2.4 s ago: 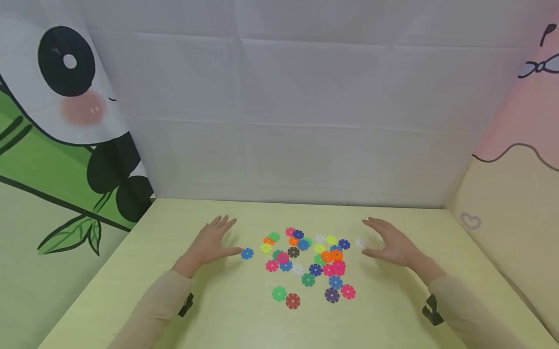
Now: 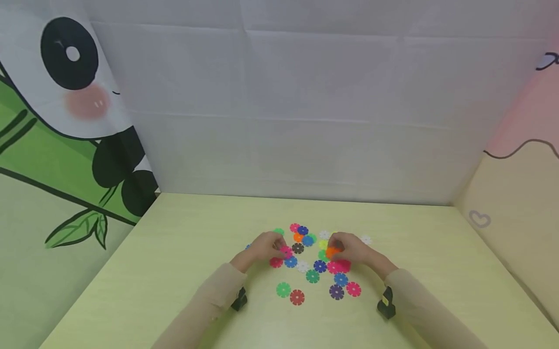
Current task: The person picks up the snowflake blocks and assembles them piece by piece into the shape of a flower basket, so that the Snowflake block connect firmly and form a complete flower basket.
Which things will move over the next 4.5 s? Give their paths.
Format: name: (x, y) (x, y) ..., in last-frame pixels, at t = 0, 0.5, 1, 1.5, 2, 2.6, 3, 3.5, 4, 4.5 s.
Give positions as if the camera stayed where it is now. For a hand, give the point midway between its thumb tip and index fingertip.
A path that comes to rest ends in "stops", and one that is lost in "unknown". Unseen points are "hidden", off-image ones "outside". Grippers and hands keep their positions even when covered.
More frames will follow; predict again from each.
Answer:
pink snowflake block: (286, 252) (293, 245) (295, 244) (297, 242) (299, 241) (300, 240) (297, 247) (290, 250) (296, 247) (300, 247)
orange snowflake block: (333, 252) (318, 245) (306, 242) (306, 241) (307, 238) (305, 239) (304, 242) (297, 244) (300, 238) (302, 237)
light green snowflake block: (324, 256) (324, 256) (324, 256) (324, 256) (324, 256) (324, 256) (324, 256) (322, 254) (315, 245) (309, 243)
left hand: (279, 252) (285, 244) (286, 244) (288, 243) (291, 242) (293, 242) (289, 245) (282, 247) (287, 243) (289, 242)
right hand: (321, 253) (312, 245) (299, 242) (301, 240) (303, 238) (302, 237) (311, 246) (312, 255) (308, 245) (302, 245)

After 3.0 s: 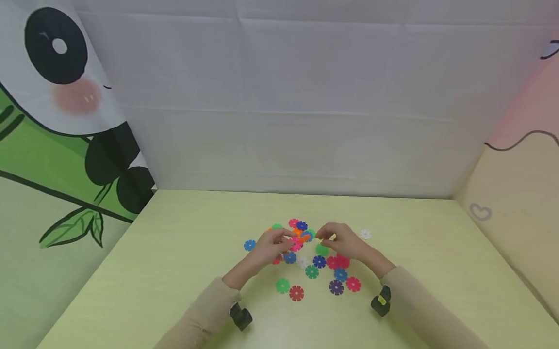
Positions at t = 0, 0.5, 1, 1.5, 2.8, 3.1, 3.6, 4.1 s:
pink snowflake block: (296, 243) (289, 246) (295, 243) (298, 243) (295, 248) (282, 251) (283, 254) (295, 251)
orange snowflake block: (303, 238) (296, 240) (299, 234) (301, 233) (297, 238) (284, 240) (282, 243) (295, 240)
light green snowflake block: (321, 250) (321, 250) (314, 241) (308, 239) (304, 246) (291, 247) (291, 248) (301, 244)
left hand: (288, 241) (281, 243) (286, 239) (288, 239) (285, 245) (273, 248) (274, 253) (285, 249)
right hand: (310, 242) (311, 250) (306, 241) (301, 241) (300, 248) (310, 262) (309, 265) (307, 254)

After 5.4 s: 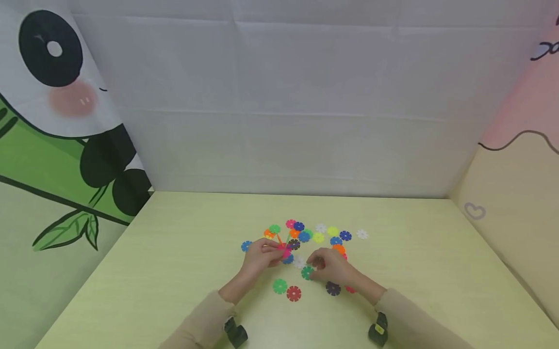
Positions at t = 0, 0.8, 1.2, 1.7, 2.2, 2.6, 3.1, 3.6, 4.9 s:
pink snowflake block: (285, 251) (294, 245) (300, 243) (298, 242) (300, 242) (306, 244) (302, 255) (288, 255) (295, 246)
orange snowflake block: (280, 240) (287, 236) (294, 234) (292, 233) (294, 233) (296, 236) (291, 251) (275, 251) (284, 244)
light green snowflake block: hidden hidden hidden hidden hidden hidden (295, 246) (279, 247) (287, 238)
dark blue snowflake block: (292, 247) (301, 238) (307, 236) (305, 235) (307, 234) (312, 235) (302, 245) (286, 244) (293, 236)
dark green snowflake block: (307, 272) (310, 257) (310, 243) (308, 241) (308, 241) (316, 242) (309, 248) (293, 246) hidden
yellow snowflake block: (319, 238) (319, 238) hidden hidden hidden hidden hidden (318, 237) (307, 243)
left hand: (275, 249) (283, 244) (287, 240) (286, 239) (288, 239) (288, 239) (291, 249) (276, 248) (284, 242)
right hand: (300, 269) (304, 257) (306, 245) (304, 243) (303, 243) (309, 244) (304, 246) (309, 234) (300, 243)

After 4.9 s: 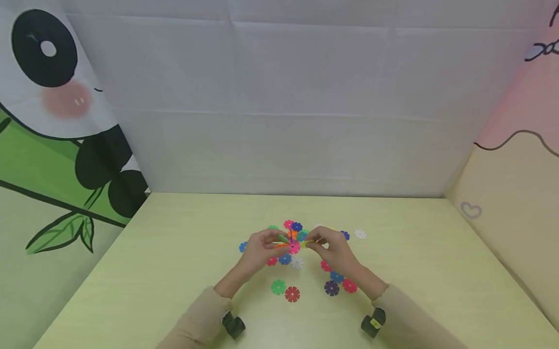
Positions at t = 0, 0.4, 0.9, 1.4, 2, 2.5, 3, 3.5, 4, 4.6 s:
pink snowflake block: (293, 247) (294, 246) (299, 248) (298, 251) (281, 248) (280, 252) (283, 252) (288, 251) (295, 243) (296, 245)
orange snowflake block: (282, 245) (281, 244) (285, 244) (288, 250) (272, 249) (271, 253) (276, 253) (279, 252) (287, 245) (287, 246)
light green snowflake block: (285, 238) (285, 237) (288, 238) (287, 246) hidden hidden hidden hidden (276, 247) (280, 247)
yellow snowflake block: (305, 243) (305, 243) (306, 243) (306, 245) (290, 240) (288, 244) (292, 243) (296, 242) (301, 234) (303, 235)
white snowflake block: (318, 228) (318, 228) (318, 228) (318, 228) (318, 228) (320, 228) (317, 229) (318, 227) (311, 235) (308, 239)
left hand: (282, 242) (283, 242) (286, 242) (289, 241) (270, 242) (270, 246) (272, 246) (276, 245) (284, 238) (285, 239)
right hand: (298, 243) (300, 242) (299, 243) (299, 243) (317, 224) (312, 226) (309, 226) (308, 228) (304, 236) (300, 239)

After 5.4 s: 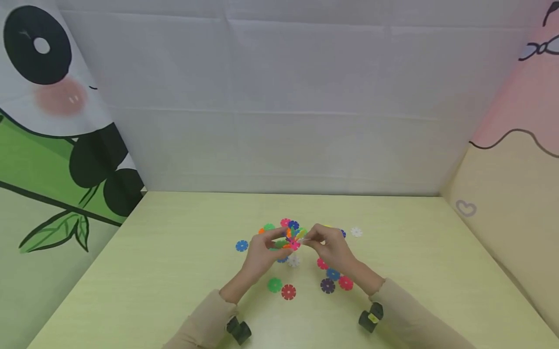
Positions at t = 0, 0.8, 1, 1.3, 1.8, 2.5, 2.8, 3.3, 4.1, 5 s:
pink snowflake block: (294, 244) (294, 242) (292, 241) (291, 247) (279, 250) (279, 249) (281, 243) (286, 239) (291, 245) (278, 246)
orange snowflake block: (286, 246) (286, 244) (284, 243) (285, 257) (275, 260) (274, 261) hidden hidden (289, 258) hidden
dark blue snowflake block: hidden hidden hidden (277, 242) (266, 249) (266, 249) (268, 243) (272, 240) (277, 244) (267, 248)
yellow snowflake block: (302, 234) (301, 231) (298, 231) (285, 236) (264, 243) (265, 243) (266, 237) (270, 237) hidden (268, 237)
white snowflake block: (303, 241) (301, 239) (300, 236) (298, 240) (284, 242) (284, 239) (284, 235) (284, 228) (289, 231) (280, 236)
blue snowflake block: (298, 235) (298, 235) (298, 235) (298, 235) (298, 235) (302, 233) (300, 232) (296, 238) (300, 243) (287, 242)
left hand: (282, 239) (282, 236) (280, 234) (279, 236) (271, 243) (270, 244) (272, 237) (275, 234) (281, 236) (268, 240)
right hand: (295, 242) (294, 239) (294, 238) (292, 239) (293, 232) (293, 235) (293, 232) (291, 239) (292, 244) (294, 225)

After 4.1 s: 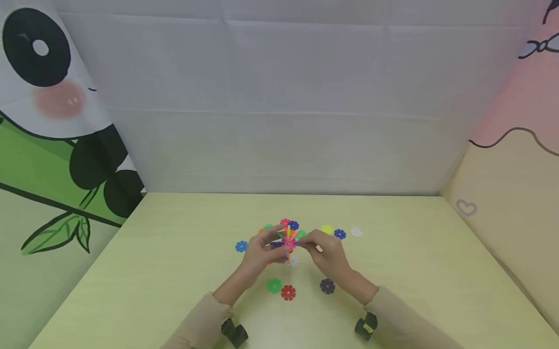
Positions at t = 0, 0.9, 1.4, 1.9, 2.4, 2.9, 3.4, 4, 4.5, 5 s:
pink snowflake block: (290, 245) (277, 246) (273, 248) (281, 241) (291, 243) (292, 243) (294, 242) (285, 239) (280, 241) (286, 239)
orange snowflake block: (288, 258) hidden hidden hidden (296, 253) (298, 254) (301, 252) (291, 250) (286, 252) (290, 250)
dark blue snowflake block: (277, 244) (267, 248) (260, 251) (271, 245) (280, 246) (282, 248) (285, 247) hidden hidden hidden
dark green snowflake block: hidden (265, 242) (260, 245) (269, 239) (279, 239) (279, 242) (282, 242) hidden hidden hidden
white snowflake block: (288, 232) (279, 236) (274, 239) hidden hidden hidden hidden hidden hidden hidden
blue snowflake block: (299, 243) (286, 242) (281, 244) (290, 236) (299, 236) (301, 237) (304, 236) (294, 234) (290, 236) (295, 236)
light green snowflake block: (301, 235) (301, 235) (301, 234) (305, 233) (301, 243) (300, 245) (303, 245) (296, 243) (291, 245) (296, 244)
orange snowflake block: (332, 250) (332, 250) (332, 250) (332, 250) (332, 250) (332, 250) (332, 250) (332, 250) (331, 246) (326, 235)
left hand: (281, 236) (268, 240) (262, 243) (270, 237) (279, 237) (282, 238) (285, 238) (276, 232) stops
right hand: (291, 244) (294, 225) (293, 235) (296, 233) (293, 245) (292, 245) (295, 246) (307, 231) (322, 245) (316, 234)

